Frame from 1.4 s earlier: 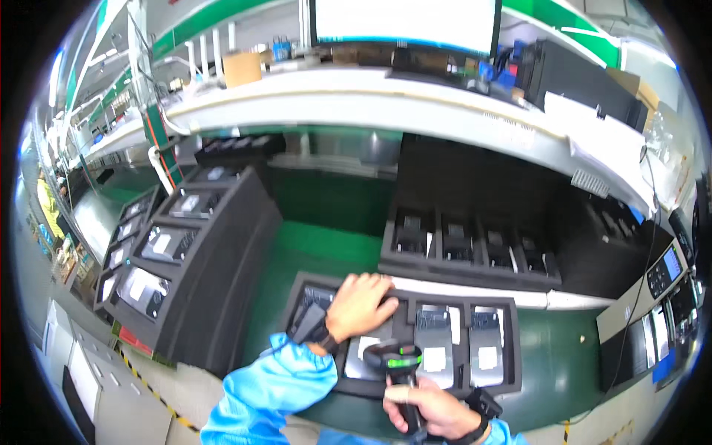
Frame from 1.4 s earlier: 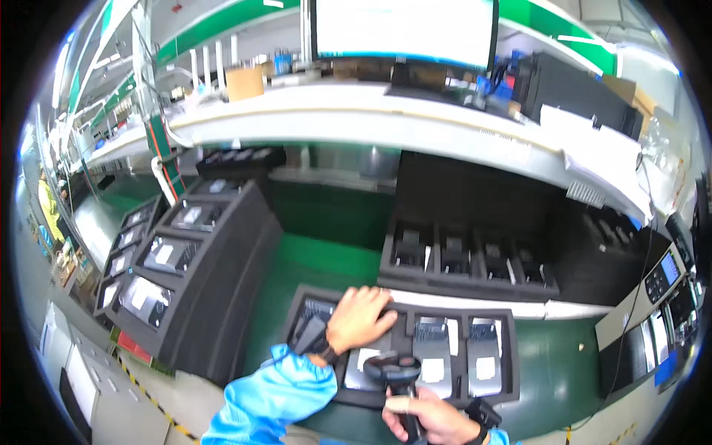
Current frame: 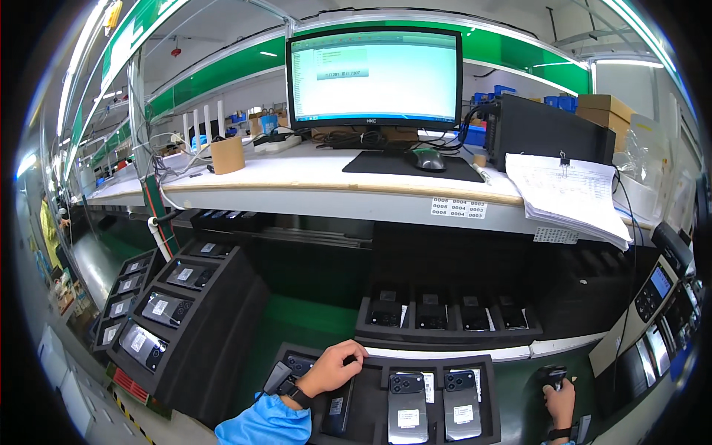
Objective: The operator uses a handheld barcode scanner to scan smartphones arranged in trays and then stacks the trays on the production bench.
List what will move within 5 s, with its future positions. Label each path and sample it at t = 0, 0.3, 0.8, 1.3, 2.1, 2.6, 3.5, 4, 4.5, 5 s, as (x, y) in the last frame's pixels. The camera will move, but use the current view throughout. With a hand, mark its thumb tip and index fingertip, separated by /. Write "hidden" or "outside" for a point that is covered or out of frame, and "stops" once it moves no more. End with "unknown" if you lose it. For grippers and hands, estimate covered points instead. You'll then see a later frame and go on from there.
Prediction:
black handheld barcode scanner: (555, 384) (554, 383) (555, 384) (555, 384) (553, 387) (553, 387) (553, 387) (553, 387) (468, 392) (319, 427)
left hand: (361, 365)/(360, 364) (364, 366)/(360, 365) (364, 366)/(361, 364) (365, 366)/(361, 363) (372, 364)/(367, 361) (372, 362)/(368, 360) (352, 360)/(365, 341) (375, 371)/(370, 350) (302, 367)/(318, 374) (295, 364)/(312, 370)
right hand: (547, 390)/(552, 388) (548, 390)/(553, 388) (549, 389)/(554, 386) (550, 388)/(554, 388) (625, 349)/(634, 342) unknown

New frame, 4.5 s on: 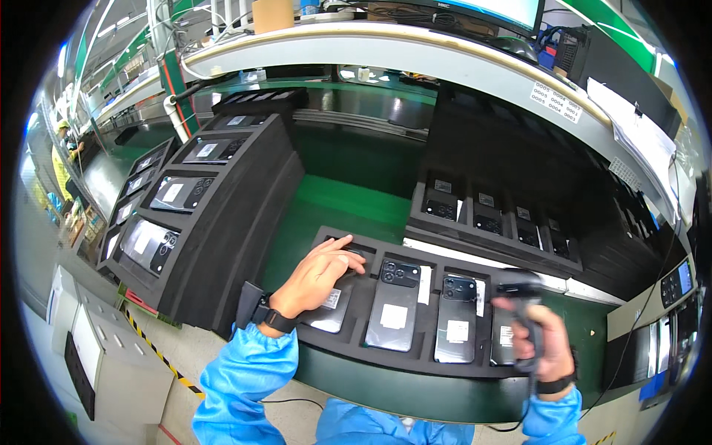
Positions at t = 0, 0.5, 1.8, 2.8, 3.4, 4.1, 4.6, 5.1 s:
black handheld barcode scanner: (523, 311) (362, 336) (577, 336) (578, 335) (579, 334) (579, 334) (579, 341) (579, 341)
blue-grey smartphone: (333, 295) (333, 295) (319, 274) (319, 276) stops
left hand: (345, 258)/(359, 269) (338, 254)/(353, 263) (333, 263)/(336, 232) (335, 266)/(316, 208) (337, 263)/(332, 220) (332, 264)/(337, 234) (334, 260)/(331, 222) (337, 264)/(332, 223)
right hand: (532, 308)/(504, 303) (340, 337)/(340, 340) (568, 336)/(567, 338) (568, 335)/(568, 331) (571, 336)/(569, 339) (571, 335)/(576, 337) unknown

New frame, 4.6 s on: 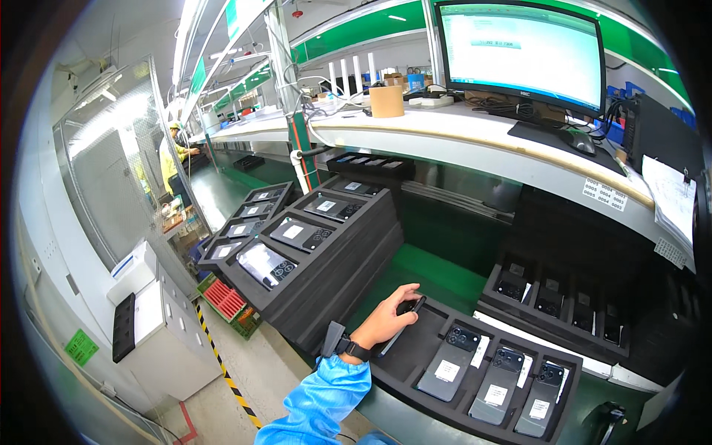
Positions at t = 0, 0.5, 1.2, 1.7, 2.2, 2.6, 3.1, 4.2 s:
black foam tray of phones: (476, 374) (476, 374) (476, 374) (476, 374) (482, 375) (474, 370) (551, 324) (568, 299)
blue-grey smartphone: (398, 326) (399, 331) (401, 334) (409, 334) (423, 344) (622, 313) stops
white printed label: hidden hidden (417, 336) (430, 321) (433, 331) stops
left hand: (412, 317)/(417, 286) (413, 320)/(418, 287) (410, 316)/(415, 286) (418, 321)/(420, 290) (427, 331)/(425, 296) (373, 350)/(371, 317) (440, 304)/(439, 274) (503, 295)/(492, 277)

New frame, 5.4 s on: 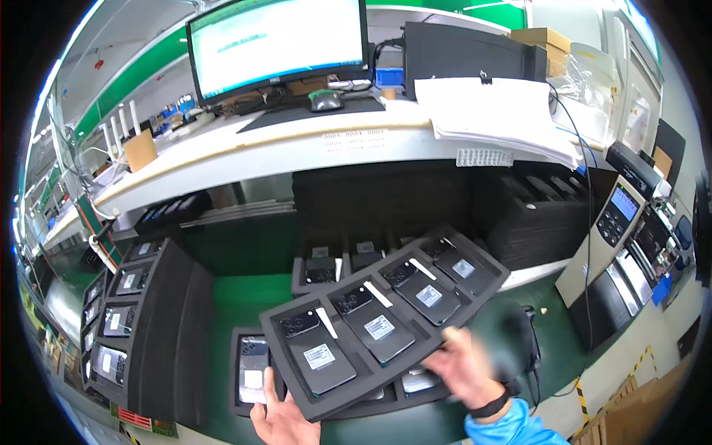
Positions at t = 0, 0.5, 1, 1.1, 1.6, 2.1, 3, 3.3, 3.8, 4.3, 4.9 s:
black foam tray of phones: (392, 311) (367, 348) (334, 275) (346, 267) (393, 249) stops
black foam tray of phones: (334, 389) (334, 389) (334, 389) (334, 389) (334, 389) (337, 379) (278, 416) (291, 392) (387, 375) (374, 366) (402, 362)
left hand: (251, 405)/(269, 369) (239, 370)/(289, 358) (334, 321)/(346, 307) (357, 293)/(366, 286) (398, 262)/(412, 279) (318, 348)/(310, 337) (238, 431)/(217, 421) (265, 424)/(234, 407) (392, 432)/(389, 412) (201, 402)/(199, 394) (127, 394)/(106, 385)
right hand: (449, 332)/(448, 321) (427, 360)/(404, 342) (501, 321)/(485, 319) (501, 330)/(487, 332) (484, 340)/(475, 341) (455, 378)/(464, 358) (425, 393)/(422, 378) (431, 397)/(427, 386) (490, 361)/(504, 341) (484, 347)/(483, 340) (497, 332)/(499, 328)

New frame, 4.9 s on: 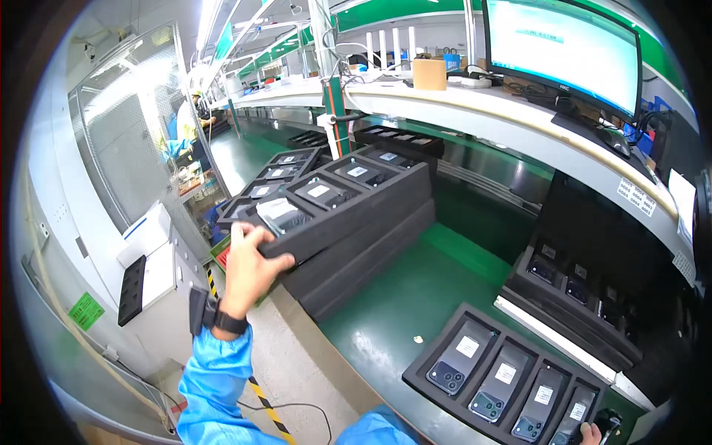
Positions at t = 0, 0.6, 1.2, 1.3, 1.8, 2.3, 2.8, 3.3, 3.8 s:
black handheld barcode scanner: (607, 425) (607, 425) (607, 425) (607, 425) (607, 425) (606, 430) (572, 436) (602, 426) (601, 422)
black foam tray of phones: (520, 392) (520, 392) (520, 392) (520, 392) (492, 381) (500, 377) stops
left hand: (286, 258)/(267, 237) (295, 282)/(274, 251) (272, 239)/(262, 200) (277, 262)/(272, 213) (428, 293)/(439, 266) (569, 386)/(577, 374) (561, 396)/(576, 386) (559, 388)/(581, 383) (568, 402)/(575, 389)
right hand: (587, 422)/(587, 421) (584, 424)/(583, 423) (586, 424)/(584, 422) (583, 426)/(582, 422) (576, 424)/(591, 408) (591, 443)/(606, 436) (559, 444)/(557, 444) (595, 430)/(596, 431) (595, 423)/(596, 426)

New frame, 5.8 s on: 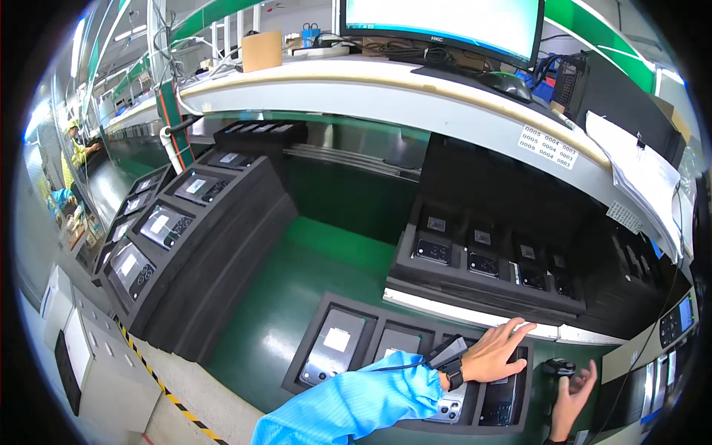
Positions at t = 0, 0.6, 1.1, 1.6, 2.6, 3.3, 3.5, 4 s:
black handheld barcode scanner: (557, 378) (557, 378) (557, 378) (557, 378) (557, 378) (469, 402) (484, 400) (477, 395)
blue-grey smartphone: (501, 395) (503, 390) (516, 361) (501, 393) (498, 389) (503, 380) stops
left hand: (519, 363)/(530, 322) (519, 360)/(529, 323) (522, 357)/(530, 324) (520, 359)/(526, 327) (501, 371)/(511, 351) (458, 355)/(469, 339) (458, 356)/(470, 342) (460, 360)/(470, 346)
right hand: (569, 381)/(589, 363) (655, 364)/(654, 357) unknown

